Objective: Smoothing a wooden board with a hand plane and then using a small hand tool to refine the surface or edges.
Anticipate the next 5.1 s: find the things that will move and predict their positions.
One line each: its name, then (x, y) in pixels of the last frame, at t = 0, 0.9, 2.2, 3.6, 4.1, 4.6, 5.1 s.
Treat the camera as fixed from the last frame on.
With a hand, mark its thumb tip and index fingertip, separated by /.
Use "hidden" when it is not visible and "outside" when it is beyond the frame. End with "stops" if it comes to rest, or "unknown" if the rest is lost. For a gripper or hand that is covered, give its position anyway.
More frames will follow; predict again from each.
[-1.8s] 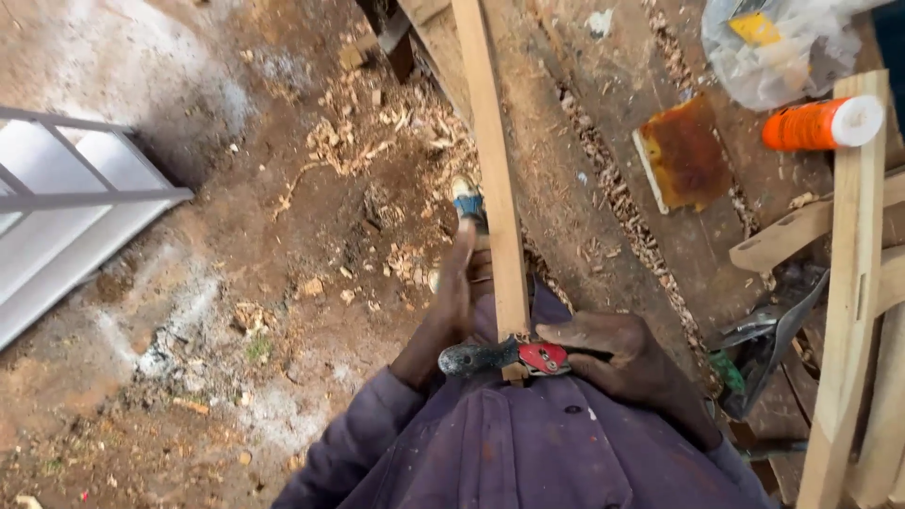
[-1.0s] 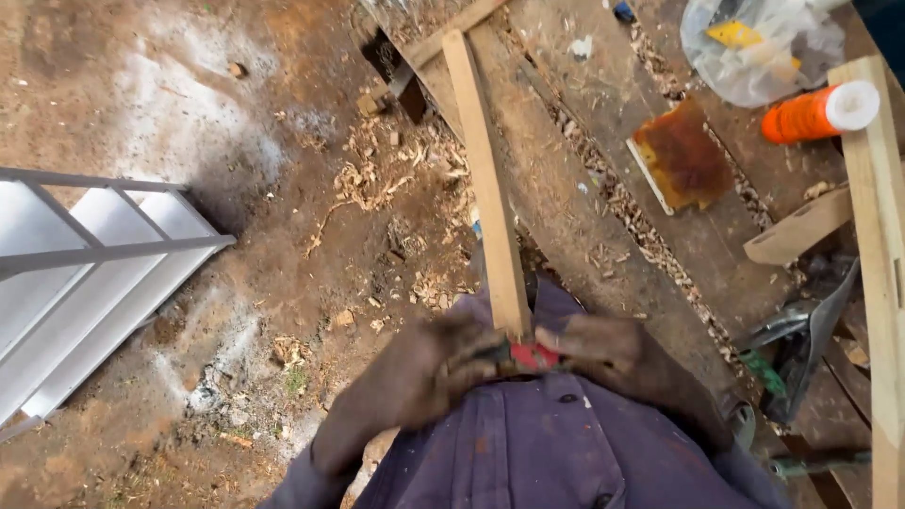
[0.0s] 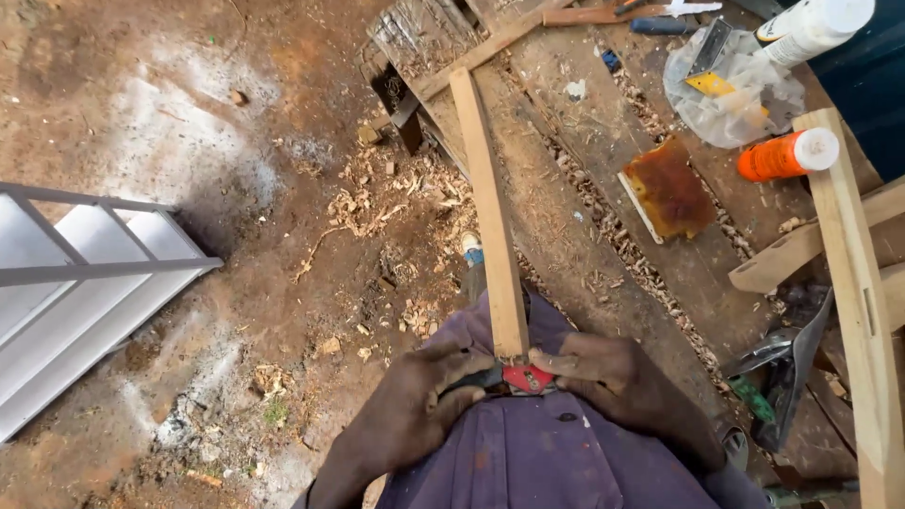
curved wooden board with tenon ends: (489, 215) (489, 215) (494, 253) (478, 236) stops
red and black spokeshave: (520, 378) (534, 137) (572, 352) (521, 416) (521, 400) (514, 406) (510, 263)
left hand: (485, 385)/(497, 358) (458, 135)/(441, 127) (493, 326)/(535, 354) (507, 444)/(497, 322) (489, 337)/(531, 363) (489, 320)/(536, 345) (496, 331)/(542, 362)
right hand: (558, 377)/(554, 372) (543, 147)/(549, 163) (576, 374)/(568, 359) (543, 430)/(530, 412) (549, 402)/(538, 388) (540, 410)/(523, 389) (539, 277)/(536, 275)

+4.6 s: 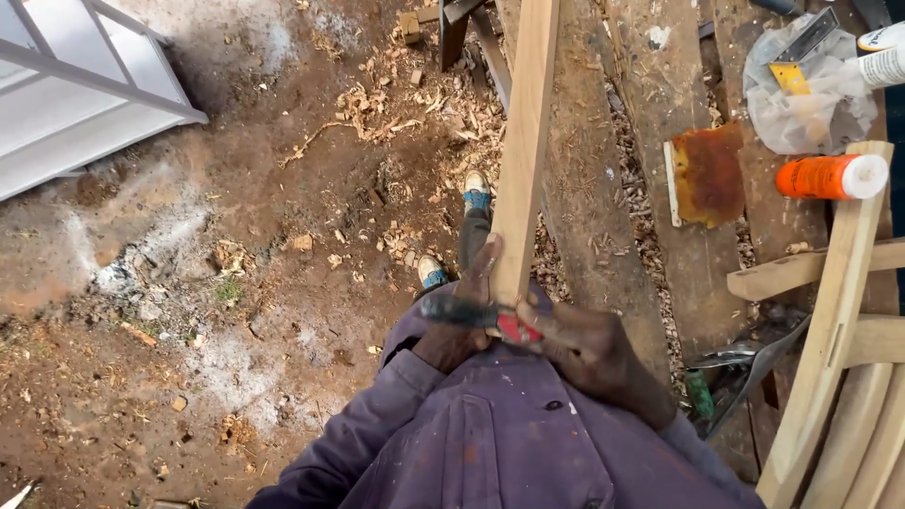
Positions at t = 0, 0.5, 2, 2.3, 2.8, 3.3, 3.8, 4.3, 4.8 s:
curved wooden board with tenon ends: (525, 146) (522, 158) (525, 153) (524, 151) (530, 154) (530, 163) (535, 155) (538, 149) (541, 133)
red and black spokeshave: (511, 325) (548, 186) (519, 242) outside (538, 197) (546, 38) (551, 47) (551, 131) (562, 1)
left hand: (500, 243)/(536, 283) (501, 257)/(533, 302) (483, 257)/(530, 296) (487, 240)/(522, 286) (498, 246)/(532, 277) (499, 239)/(540, 290) (513, 207)/(550, 262) (526, 209)/(552, 254) (533, 203)/(534, 179)
right hand: (537, 336)/(525, 312) (576, 207)/(569, 208) (547, 240)/(542, 233) (582, 13)/(574, 20) (570, 184)/(551, 186) (570, 38)/(559, 55) (580, 41)/(588, 66) (583, 110)/(571, 130) (579, 9)/(571, 3)

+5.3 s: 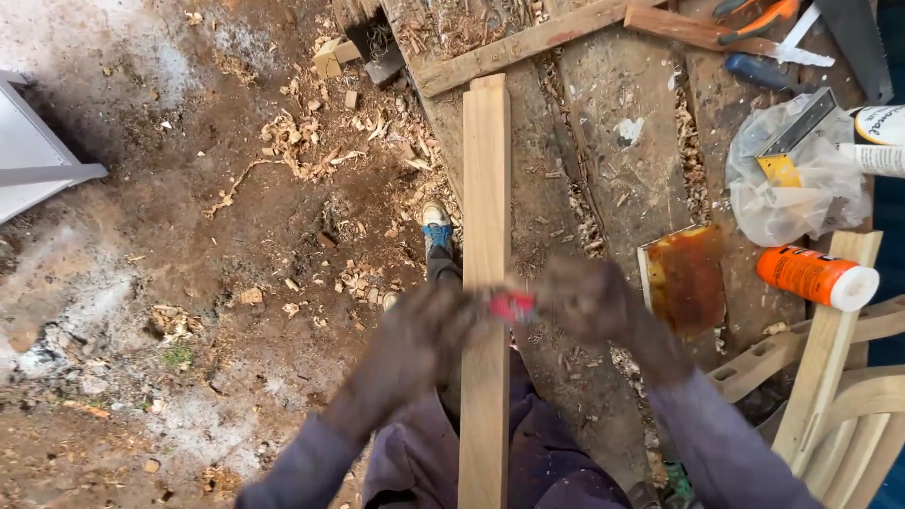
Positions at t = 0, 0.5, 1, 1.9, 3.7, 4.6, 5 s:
curved wooden board with tenon ends: (486, 283) (486, 283) (478, 320) (474, 311) (484, 314) (497, 307) (476, 305)
red and black spokeshave: (508, 303) (601, 155) (547, 338) (467, 87) (489, 292) (493, 397) (457, 71)
left hand: (480, 325)/(479, 303) (484, 220)/(461, 229) (470, 312)/(502, 334) (451, 306)/(501, 329) (450, 310)/(509, 317) (484, 342)/(472, 307) (441, 325)/(504, 334)
right hand: (536, 297)/(519, 276) (588, 180)/(579, 180) (540, 361)/(533, 349) (495, 104)/(507, 119) (532, 273)/(488, 278) (527, 399)/(504, 379) (480, 93)/(479, 83)

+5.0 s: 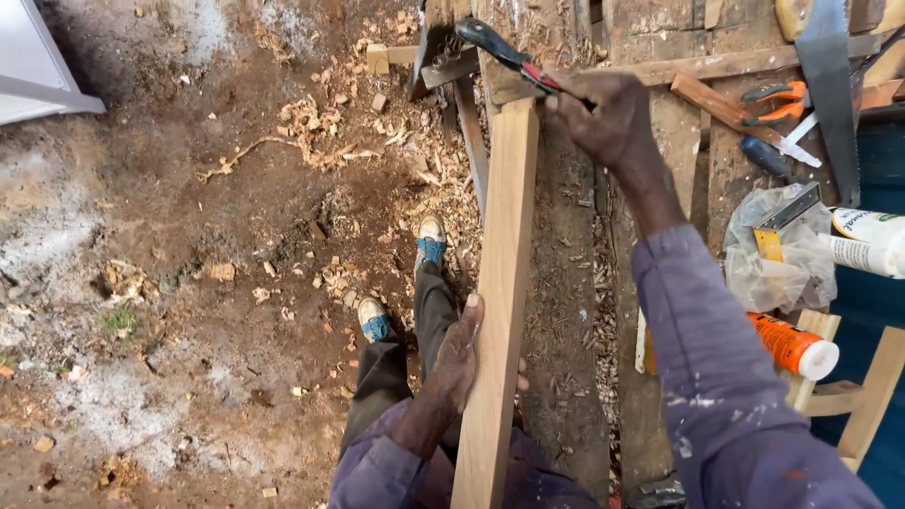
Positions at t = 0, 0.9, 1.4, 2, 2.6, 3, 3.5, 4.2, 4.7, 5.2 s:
curved wooden board with tenon ends: (501, 297) (488, 343) (495, 357) (490, 347) (482, 324) (485, 334) (482, 322) (478, 317) (470, 328) (486, 313)
red and black spokeshave: (534, 75) outside outside (516, 503) outside (520, 305) outside outside (494, 277) (489, 403)
left hand: (470, 306)/(520, 331) (412, 436)/(480, 440) outside/(457, 435) (502, 476)/(488, 418) (462, 427)/(489, 428) (468, 458)/(475, 441) (452, 468)/(447, 432) (423, 453)/(472, 476) (429, 436)/(471, 473) (446, 420)/(489, 454)
right hand: (552, 99)/(549, 92) outside outside outside outside (545, 339)/(547, 342) outside/(486, 508) outside (535, 297)/(516, 291) (527, 404)/(514, 403)

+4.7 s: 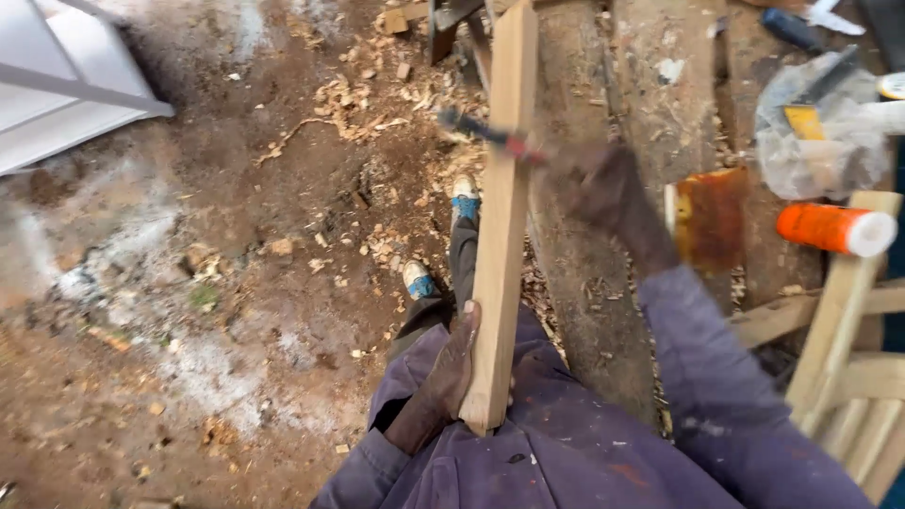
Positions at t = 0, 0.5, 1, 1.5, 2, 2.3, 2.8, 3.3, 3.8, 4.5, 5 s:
curved wooden board with tenon ends: (503, 212) (521, 214) (504, 213) (507, 223) (498, 212) (505, 224) (517, 246) (525, 229) (484, 126) (423, 296) (460, 217)
red and black spokeshave: (518, 147) (523, 266) (510, 78) (508, 184) (577, 46) (603, 288) (631, 332) (546, 392) (592, 355) (558, 185) (553, 121)
left hand: (473, 305)/(515, 347) (491, 310)/(534, 346) (470, 304)/(516, 361) (471, 311)/(519, 360) (465, 300)/(478, 304) (514, 332)/(497, 283) (498, 291)/(542, 305) (503, 273)/(539, 290) (536, 342)/(511, 258) (481, 194)/(469, 137) (484, 254)/(420, 230)
right hand: (556, 156)/(541, 162) (559, 264)/(546, 264) (532, 88)/(533, 102) (530, 184)/(540, 192) (562, 75)/(561, 82) (584, 301)/(584, 339) (634, 351)/(615, 397) (557, 426)/(553, 387) (538, 388)/(536, 378) (513, 198)/(512, 230) (541, 141)/(533, 186)

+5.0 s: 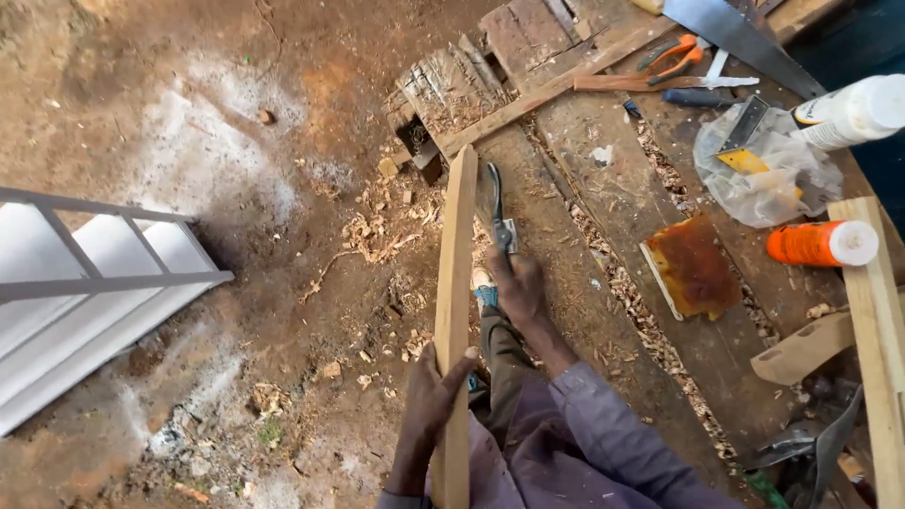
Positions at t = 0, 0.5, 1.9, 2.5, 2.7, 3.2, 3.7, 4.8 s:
curved wooden board with tenon ends: (452, 325) (459, 307) (462, 300) (459, 295) (459, 299) (458, 297) (457, 283) (449, 279)
red and black spokeshave: (502, 235) (461, 231) (471, 239) (465, 240) (466, 201) (458, 246) (461, 208) (464, 139)
left hand: (474, 353)/(426, 342) (479, 349)/(456, 364) (477, 360)/(433, 349) (474, 354)/(447, 360) (475, 359)/(443, 363) (474, 356)/(439, 357) (469, 345)/(449, 349) (460, 335)/(452, 335)
right hand: (495, 253)/(504, 285) (480, 243)/(473, 233) (493, 239)/(481, 232) (489, 239)/(477, 224) (487, 206)/(472, 185) (481, 248)/(470, 227) (482, 209)/(478, 214) (479, 152)/(474, 150)

